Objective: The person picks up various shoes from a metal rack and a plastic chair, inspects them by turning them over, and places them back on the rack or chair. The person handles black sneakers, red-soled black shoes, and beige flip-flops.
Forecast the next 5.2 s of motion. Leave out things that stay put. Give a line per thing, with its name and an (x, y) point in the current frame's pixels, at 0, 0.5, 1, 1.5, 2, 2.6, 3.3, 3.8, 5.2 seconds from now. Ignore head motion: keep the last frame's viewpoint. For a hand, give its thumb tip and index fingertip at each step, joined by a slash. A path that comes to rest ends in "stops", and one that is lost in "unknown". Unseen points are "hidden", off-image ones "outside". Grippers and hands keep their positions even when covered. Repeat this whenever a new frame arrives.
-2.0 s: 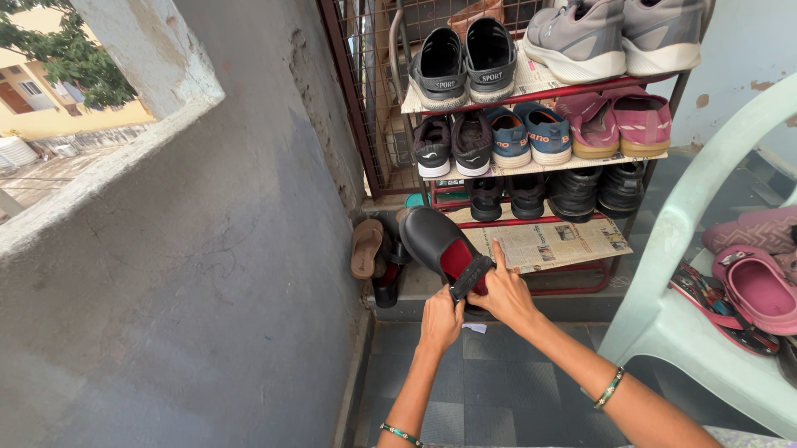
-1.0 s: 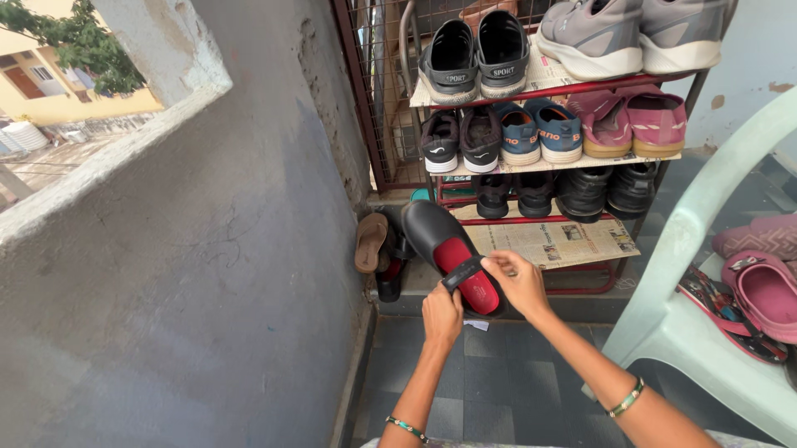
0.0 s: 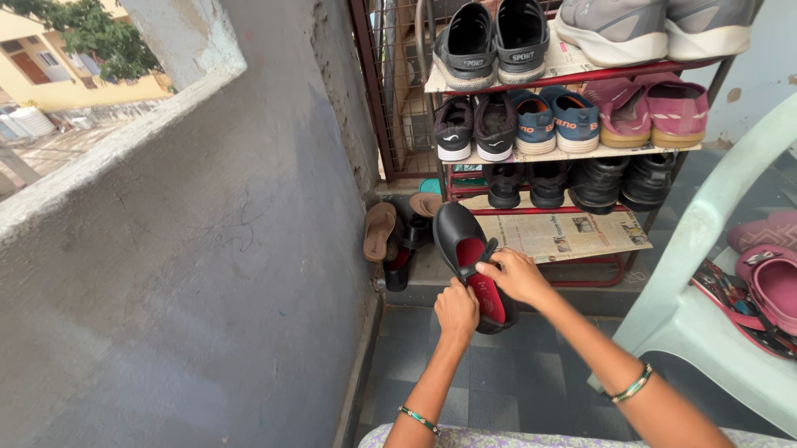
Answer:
black strap shoe with red insole: (472, 261) (499, 270) (480, 275) (501, 271) (501, 259) (503, 253) (494, 251) (505, 236) (648, 213)
red and white insole: (482, 281) (496, 292) (472, 296) (489, 290) (493, 281) (485, 277) (485, 288) (731, 189) (744, 197)
left hand: (469, 285)/(460, 290) (479, 283)/(471, 280) (444, 257)/(441, 278) (470, 282)/(465, 283) (468, 279)/(463, 282) (458, 270)/(454, 271) (447, 264)/(443, 270) (475, 258)/(471, 254) (490, 191)/(494, 203)
right hand: (480, 267)/(493, 267) (491, 275)/(497, 276) (483, 286)/(483, 285) (510, 268)/(509, 282) (515, 287)/(509, 275) (491, 285)/(478, 267) (487, 293)/(504, 284) (708, 216)/(713, 219) (688, 253)/(713, 209)

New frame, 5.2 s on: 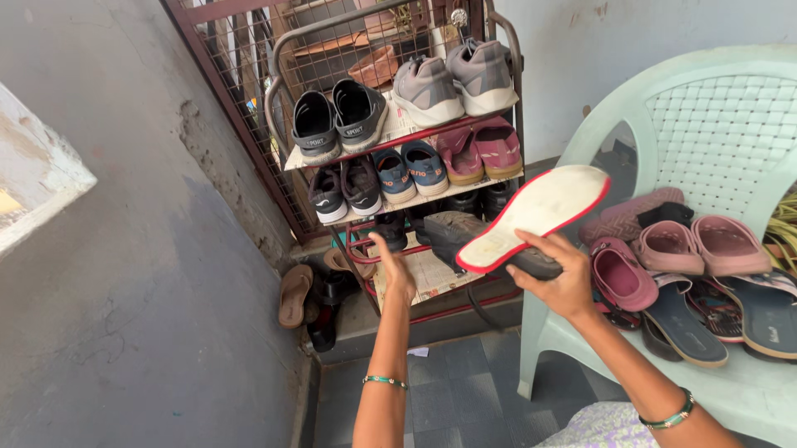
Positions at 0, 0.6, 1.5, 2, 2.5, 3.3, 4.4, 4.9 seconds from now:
black strap shoe with red insole: (476, 243) (506, 268) (466, 273) (457, 288) (464, 281) (476, 281) (473, 282) (544, 287)
red and white insole: (536, 217) (529, 213) (463, 313) (501, 267) (473, 314) (488, 293) (476, 284) (554, 298)
left hand: (374, 241)/(392, 247) (490, 296)/(465, 266) (457, 298)/(456, 294) (444, 279)/(454, 307) (452, 291)/(448, 298) (471, 286)/(471, 302) (450, 276)/(446, 293) (527, 290)/(524, 312)
right hand: (512, 269)/(518, 231) (524, 258)/(519, 227) (473, 324)/(468, 306) (500, 281)/(503, 254) (468, 328)/(458, 294) (479, 281)/(480, 260) (489, 319)/(484, 317) (575, 263)/(565, 247)

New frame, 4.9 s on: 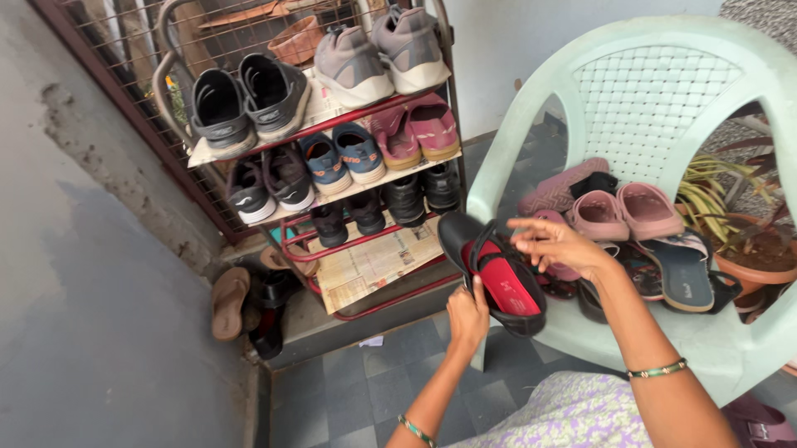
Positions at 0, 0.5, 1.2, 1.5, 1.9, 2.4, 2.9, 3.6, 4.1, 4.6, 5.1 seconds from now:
black strap shoe with red insole: (493, 271) (560, 288) (516, 265) stops
red and white insole: (503, 281) (560, 305) (513, 282) (513, 284) (513, 288) (512, 292) stops
left hand: (477, 277)/(476, 298) (537, 289)/(525, 302) (490, 250)/(486, 250) (486, 253)/(485, 250) (482, 255)/(486, 253) (482, 260)/(483, 254) (481, 259)/(481, 259) (481, 258)/(483, 259) (479, 265)/(479, 259) (461, 253)/(458, 251) (476, 250)/(475, 263)
right hand: (521, 247)/(510, 230) (530, 254)/(528, 254) (510, 226)/(499, 228) (497, 247)/(504, 248) (496, 252)/(504, 254) (487, 252)/(496, 258) (487, 255)/(497, 260) (490, 256)/(495, 258) (482, 269)/(487, 257) (484, 268)/(491, 254) (488, 269)/(494, 253)

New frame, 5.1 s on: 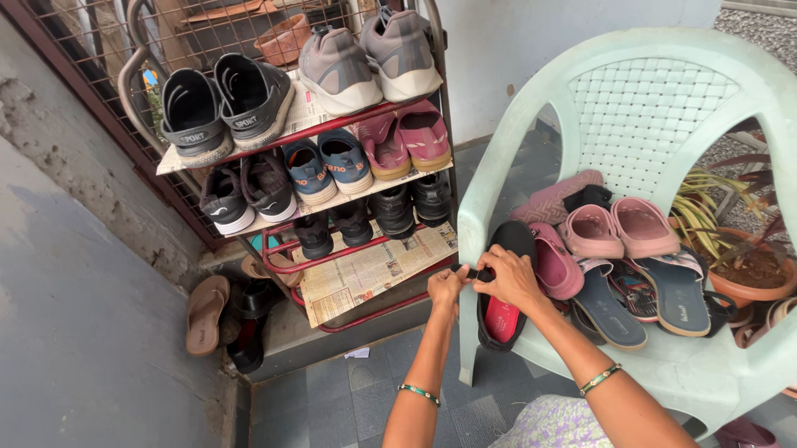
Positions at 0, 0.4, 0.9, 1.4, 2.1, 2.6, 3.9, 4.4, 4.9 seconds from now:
black strap shoe with red insole: (507, 286) (508, 286) (506, 286) (508, 286) (505, 286) (584, 224) hidden hidden hidden
red and white insole: (502, 314) (503, 315) (504, 305) (507, 310) (503, 297) (563, 229) hidden hidden hidden
black strap shoe with red insole: (247, 343) (247, 343) (247, 343) (247, 343) (247, 343) hidden (255, 344) (264, 310) (271, 334)
left hand: (466, 264)/(464, 277) (461, 262)/(464, 271) (475, 255)/(467, 259) (517, 282)/(499, 265) (485, 279)/(489, 252) (475, 275)/(467, 269) (223, 399)/(195, 396) (245, 389)/(214, 387) (241, 368)/(223, 375)
right hand: (478, 286)/(484, 269) (479, 282)/(484, 267) (497, 253)/(492, 254) (499, 258)/(505, 267) (503, 269)/(505, 270) (591, 211)/(591, 209) (270, 376)/(258, 339) (268, 320)/(267, 311) (280, 330)/(279, 320)

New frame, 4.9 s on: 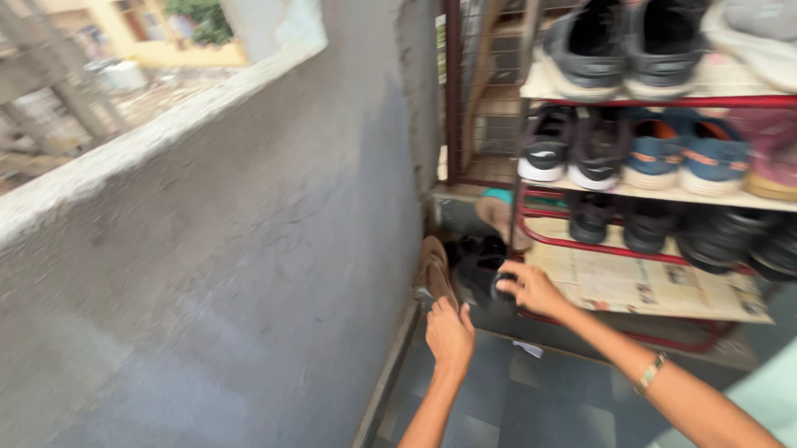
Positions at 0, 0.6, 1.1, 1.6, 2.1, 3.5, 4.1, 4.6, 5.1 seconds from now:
black strap shoe with red insole: (504, 286) (657, 337) (703, 368) (684, 310) outside (724, 333) (738, 342) (739, 326) (748, 318)
left hand: (467, 301)/(448, 297) (527, 307)/(518, 331) (614, 329)/(583, 345) (622, 335)/(604, 330) (679, 363)/(660, 361) (660, 347)/(641, 353) (675, 322)/(642, 331) (672, 335)/(654, 336) (680, 340)/(671, 336)
right hand: (501, 285)/(502, 275) (713, 316)/(708, 312) (651, 437)/(658, 421) (677, 411)/(692, 399) (729, 394)/(742, 367) (722, 367)/(747, 361) (756, 357)/(755, 377) (760, 381)/(752, 351) (715, 370)/(760, 360)

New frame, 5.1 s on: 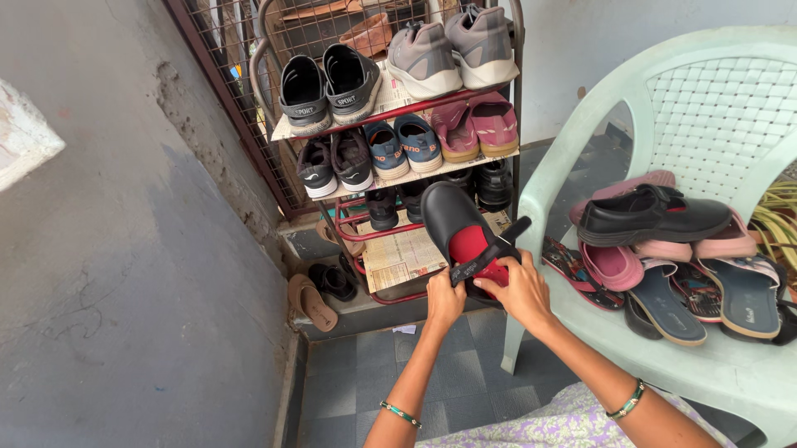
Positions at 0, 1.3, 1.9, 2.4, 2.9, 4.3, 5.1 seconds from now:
black strap shoe with red insole: (464, 241) (466, 251) (467, 247) (466, 251) (467, 257) (474, 258) (473, 267)
left hand: (459, 272)/(457, 272) (465, 286)/(464, 286) (467, 278)/(465, 284) (460, 280)/(457, 283) (459, 285)/(456, 286) (492, 284)/(481, 252) (502, 258)/(505, 237)
right hand: (477, 284)/(502, 264) (470, 284)/(501, 257) (494, 278)/(499, 262) (482, 290)/(484, 274) (497, 288)/(488, 277) (513, 259)/(525, 249) (518, 248)/(525, 238)

